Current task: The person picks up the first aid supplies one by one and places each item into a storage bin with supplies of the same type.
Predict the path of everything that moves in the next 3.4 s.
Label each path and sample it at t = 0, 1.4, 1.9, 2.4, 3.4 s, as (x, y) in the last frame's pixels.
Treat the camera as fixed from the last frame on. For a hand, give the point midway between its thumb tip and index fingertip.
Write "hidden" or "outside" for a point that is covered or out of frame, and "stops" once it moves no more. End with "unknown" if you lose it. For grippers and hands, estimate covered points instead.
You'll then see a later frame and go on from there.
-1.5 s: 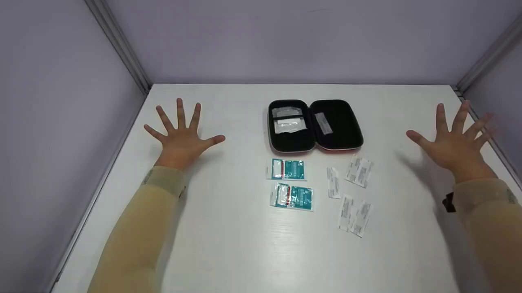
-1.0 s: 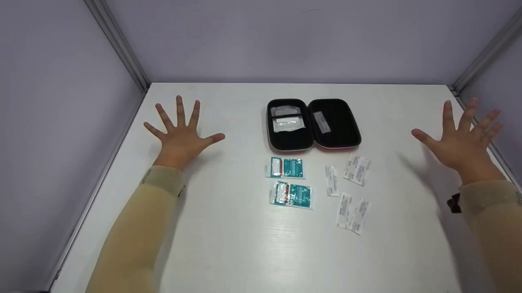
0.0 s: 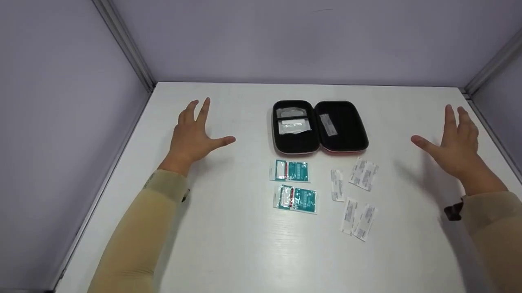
left hand: (223, 118) (256, 131) (262, 133) (267, 134) (277, 139)
right hand: (430, 121) (400, 136) (388, 143) (380, 152) (367, 165)

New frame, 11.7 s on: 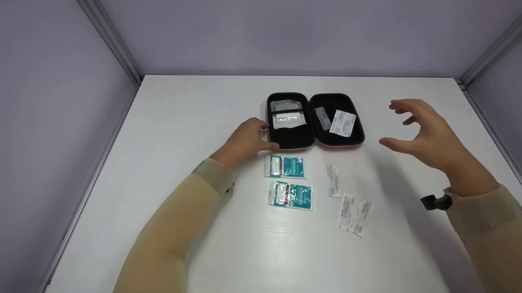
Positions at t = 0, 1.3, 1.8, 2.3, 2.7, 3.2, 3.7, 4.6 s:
narrow white bandage strip: (361, 218) (361, 218) (361, 218) (361, 218) (361, 218) (361, 218) (362, 215) (367, 193)

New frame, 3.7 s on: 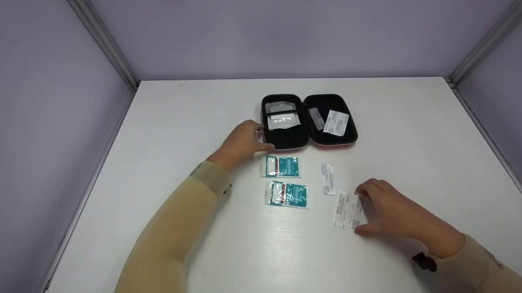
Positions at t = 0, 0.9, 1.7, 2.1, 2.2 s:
narrow white bandage strip: (356, 212) (361, 189) (356, 151) (349, 134) (348, 130)
right hand: (355, 210) (362, 188) (360, 151) (353, 134) (352, 132)

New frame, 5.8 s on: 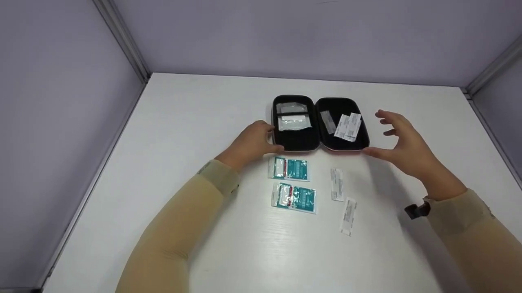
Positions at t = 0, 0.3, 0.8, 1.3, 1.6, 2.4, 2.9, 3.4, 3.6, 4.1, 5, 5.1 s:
narrow white bandage strip: (348, 216) (348, 216) (348, 216) (348, 216) (348, 216) (348, 216) (348, 216) (349, 216) (349, 214) (350, 206) (357, 175) (359, 168)

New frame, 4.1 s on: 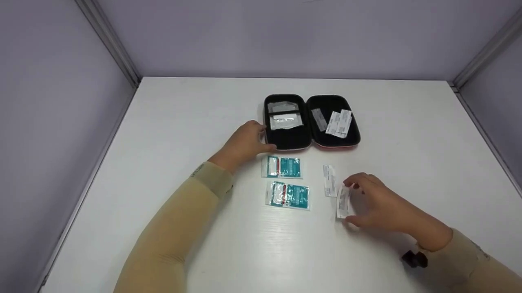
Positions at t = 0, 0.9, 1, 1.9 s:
narrow white bandage strip: (343, 201) (349, 170) (350, 163) (355, 118)
right hand: (345, 201) (350, 170) (351, 164) (359, 119)

